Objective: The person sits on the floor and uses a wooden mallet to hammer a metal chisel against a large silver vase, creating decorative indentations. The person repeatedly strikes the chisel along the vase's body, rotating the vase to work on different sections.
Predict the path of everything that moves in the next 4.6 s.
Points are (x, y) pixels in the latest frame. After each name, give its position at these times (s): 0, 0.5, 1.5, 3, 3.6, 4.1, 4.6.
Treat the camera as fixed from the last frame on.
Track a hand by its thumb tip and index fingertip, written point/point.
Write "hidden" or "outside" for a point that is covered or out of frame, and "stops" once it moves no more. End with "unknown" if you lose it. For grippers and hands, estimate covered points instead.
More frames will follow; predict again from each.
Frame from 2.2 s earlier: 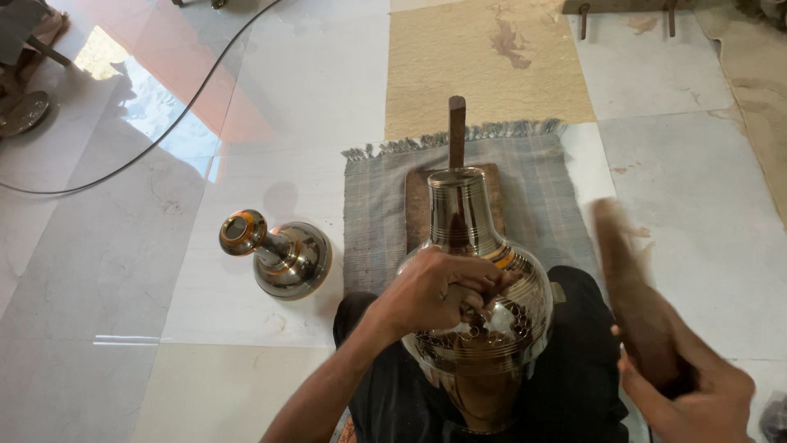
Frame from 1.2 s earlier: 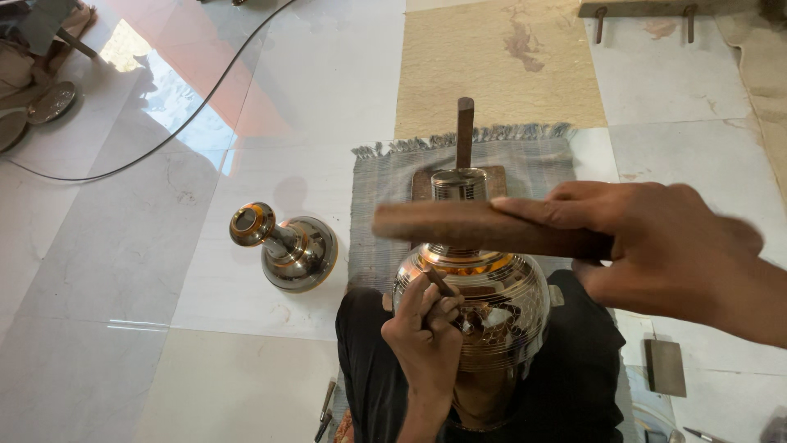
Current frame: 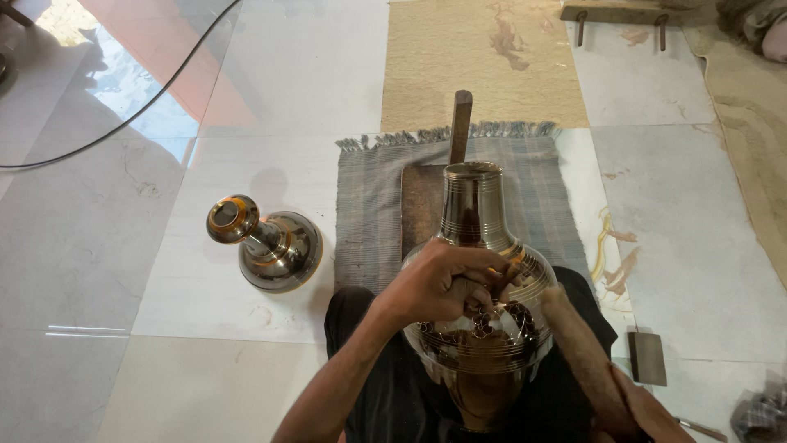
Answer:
wooden mallet stick: (590, 369) (594, 336) (497, 231) (586, 368) (592, 277) (546, 248) (468, 242)
small metal chisel: (503, 281) (503, 289) (445, 280) (467, 289) (473, 287) (445, 294) (428, 294)
left hand: (476, 283)/(509, 270) (480, 296)/(507, 289) (439, 298)/(445, 269) (465, 306)/(476, 277) (448, 293)/(481, 277) (436, 300)/(445, 281) (429, 319)/(430, 286)
right hand: (616, 368)/(616, 355) (628, 381)/(651, 329) (565, 269)/(474, 219) (598, 427)/(588, 370) (631, 343)/(609, 270) (619, 274)/(519, 214) (523, 263)/(428, 228)

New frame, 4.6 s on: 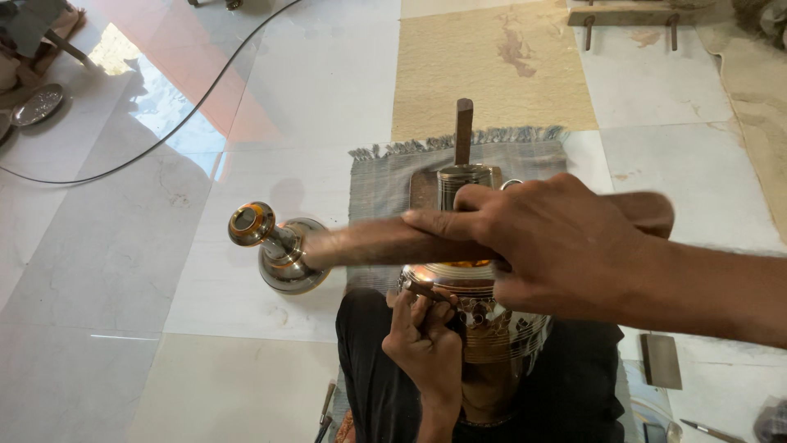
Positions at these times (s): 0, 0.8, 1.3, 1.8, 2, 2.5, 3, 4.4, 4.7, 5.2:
wooden mallet stick: (461, 239) (573, 299) (629, 407) (584, 325) (584, 284) (526, 258) (489, 251) (754, 394) (642, 417) (574, 337)
small metal chisel: (429, 292) (473, 299) (514, 348) (457, 286) (459, 295) (443, 301) (430, 307) (511, 331) (519, 352) (439, 301)
left hand: (429, 315)/(430, 284) (455, 293)/(476, 294) (466, 332)/(515, 337) (450, 291)/(461, 273) (448, 294)/(465, 278) (438, 302)/(440, 276) (437, 313)/(434, 295) (481, 345)/(507, 323) (493, 361)/(526, 349) (445, 306)/(444, 289)
right hand: (513, 258)/(424, 225) (632, 351)/(601, 270) (636, 425)/(644, 391) (603, 381)/(604, 318) (598, 342)/(588, 263) (601, 279)/(504, 224) (540, 274)/(461, 241) (671, 425)/(649, 365) (633, 432)/(625, 387) (597, 387)/(606, 328)

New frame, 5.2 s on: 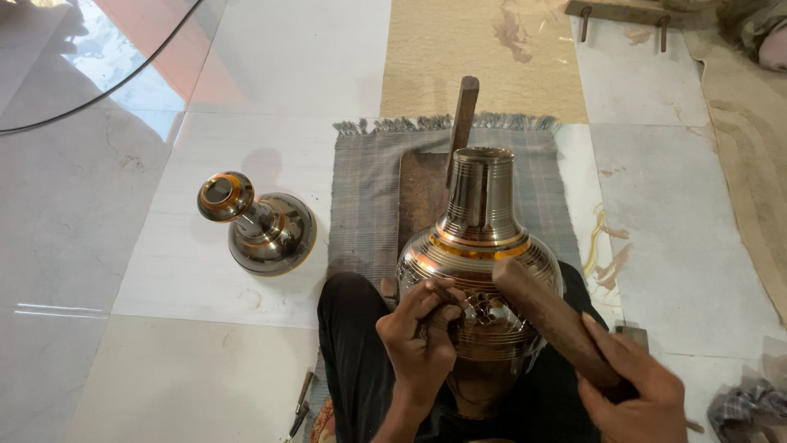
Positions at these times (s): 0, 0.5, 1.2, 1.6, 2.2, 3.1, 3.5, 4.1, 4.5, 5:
wooden mallet stick: (563, 330) (519, 248) (518, 271) (515, 257) (499, 276) (645, 378) (589, 404) (543, 293) (491, 280) (476, 279)
small metal chisel: (444, 293) (437, 300) (440, 323) (434, 313) (466, 319) (515, 328) (515, 351) (434, 305) (443, 301) (455, 295)
left hand: (450, 298)/(451, 280) (433, 299)/(445, 288) (439, 318)/(435, 293) (445, 313)/(438, 304) (441, 317)/(442, 299) (466, 333)/(519, 317) (468, 330)/(521, 339) (433, 311)/(434, 289) (424, 321)/(419, 286) (431, 316)/(430, 298)
right hand: (582, 377)/(595, 322) (593, 295)/(493, 224) (566, 278)/(456, 254) (551, 273)/(464, 246) (530, 291)/(425, 275) (624, 406)/(634, 358) (583, 429)/(604, 390) (576, 324)/(548, 264) (549, 301)/(461, 267) (509, 295)/(426, 265)

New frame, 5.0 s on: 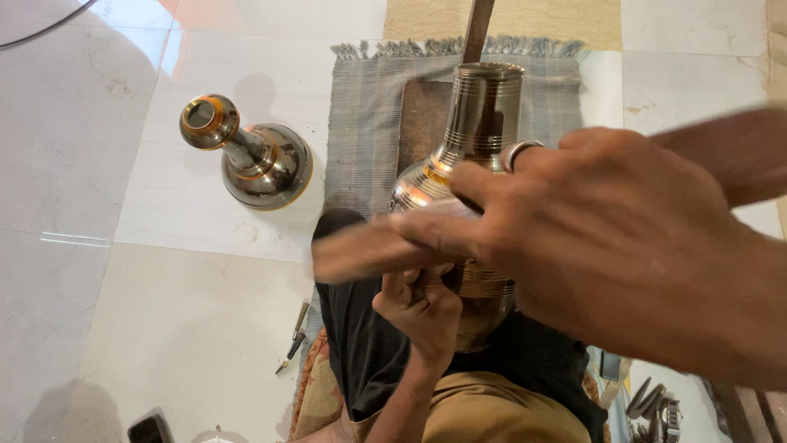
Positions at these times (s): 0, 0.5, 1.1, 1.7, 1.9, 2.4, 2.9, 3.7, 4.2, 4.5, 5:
wooden mallet stick: (473, 224) (539, 222) (623, 338) (600, 325) (584, 290) (526, 216) (534, 243) (587, 343) (631, 418) (583, 324) (573, 326)
small metal chisel: (453, 241) (467, 234) (537, 278) (522, 268) (490, 249) (457, 255) (486, 269) (535, 294) (522, 321) (535, 277) (549, 288)
left hand: (429, 262)/(428, 244) (474, 246)/(477, 230) (491, 263)/(549, 275) (476, 264)/(537, 260) (467, 248)/(501, 232) (451, 262)/(457, 243) (457, 270)/(480, 252) (493, 277)/(554, 292) (503, 307)/(514, 307) (505, 278)/(560, 269) (502, 268)/(573, 282)
right hand: (510, 243)/(418, 207) (577, 268)/(559, 198) (585, 368)/(627, 333) (610, 370)/(648, 323) (601, 349)/(625, 292) (602, 262)/(543, 183) (622, 300)/(568, 229) (582, 369)/(618, 344) (577, 368)/(620, 360) (565, 362)/(601, 333) (555, 362)/(590, 325)

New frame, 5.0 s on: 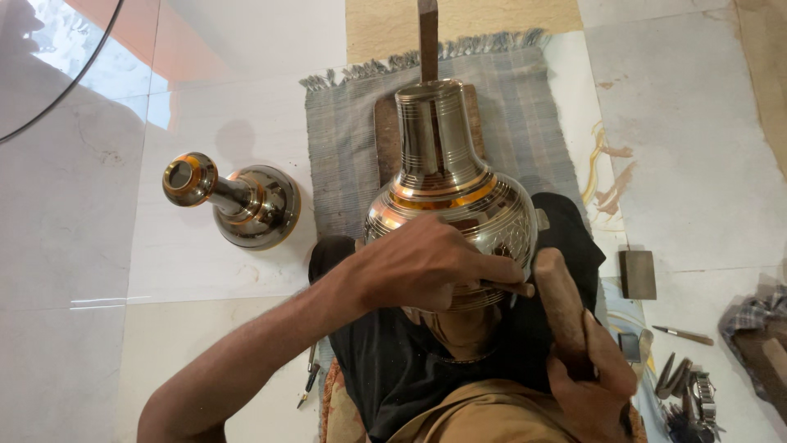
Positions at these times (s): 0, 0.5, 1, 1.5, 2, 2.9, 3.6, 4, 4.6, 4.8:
wooden mallet stick: (564, 314) (569, 329) (551, 284) (486, 245) (529, 262) (562, 342) (548, 321) (566, 343) (572, 261) (537, 261)
small metal chisel: (512, 287) (503, 294) hidden hidden hidden (493, 294) (508, 281) (508, 293) hidden hidden
left hand: (467, 274)/(532, 278) (460, 276)/(519, 277) (428, 287)/(442, 251) (424, 280)/(415, 269) (427, 292)/(434, 270) (456, 299)/(501, 285) (466, 271)/(525, 269) (453, 274)/(514, 280) (437, 295)/(457, 263) (432, 290)/(443, 275)
right hand: (553, 354)/(579, 310) (588, 358)/(618, 332) (616, 322)/(587, 258) (566, 277)/(490, 223) (587, 280)/(496, 242) (588, 381)/(605, 357) (552, 371)/(576, 325) (573, 369)/(595, 334) (623, 308)/(587, 228) (633, 292)/(541, 234)

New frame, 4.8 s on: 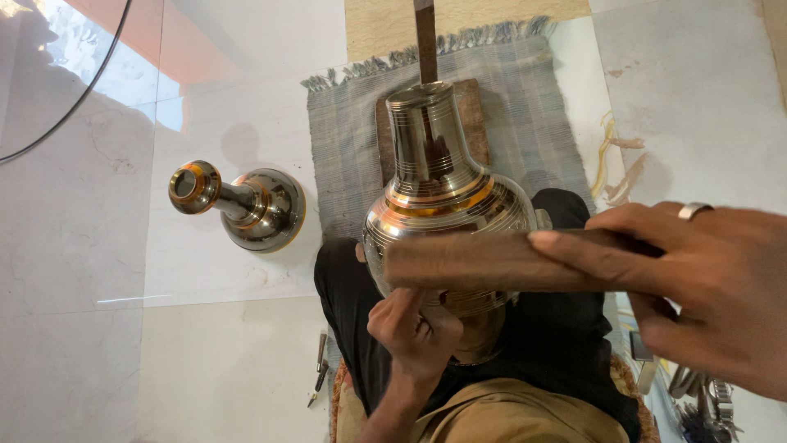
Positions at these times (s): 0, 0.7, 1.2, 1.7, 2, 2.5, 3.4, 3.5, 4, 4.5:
wooden mallet stick: (535, 261) (496, 278) (572, 262) (583, 307) (658, 338) (570, 309) (583, 267) (620, 239) (539, 242) (481, 255)
small metal chisel: hidden hidden hidden (481, 289) (507, 298) (490, 253) (474, 255) (472, 253) (436, 278) hidden
left hand: (427, 293)/(437, 278) (440, 306)/(439, 290) (440, 300)/(458, 277) (464, 302)/(492, 277) (454, 294)/(506, 293) (441, 270)/(492, 245) (440, 277)/(475, 251) (438, 286)/(469, 241) (428, 288)/(433, 260) (419, 284)/(399, 259)
right hand: (638, 291)/(538, 233) (573, 314)/(468, 267) (632, 313)/(597, 233) (618, 356)/(619, 336) (618, 363)/(634, 330) (564, 359)/(594, 306) (626, 312)/(632, 242) (637, 306)/(620, 234) (626, 278)/(538, 218) (583, 261)/(470, 226)

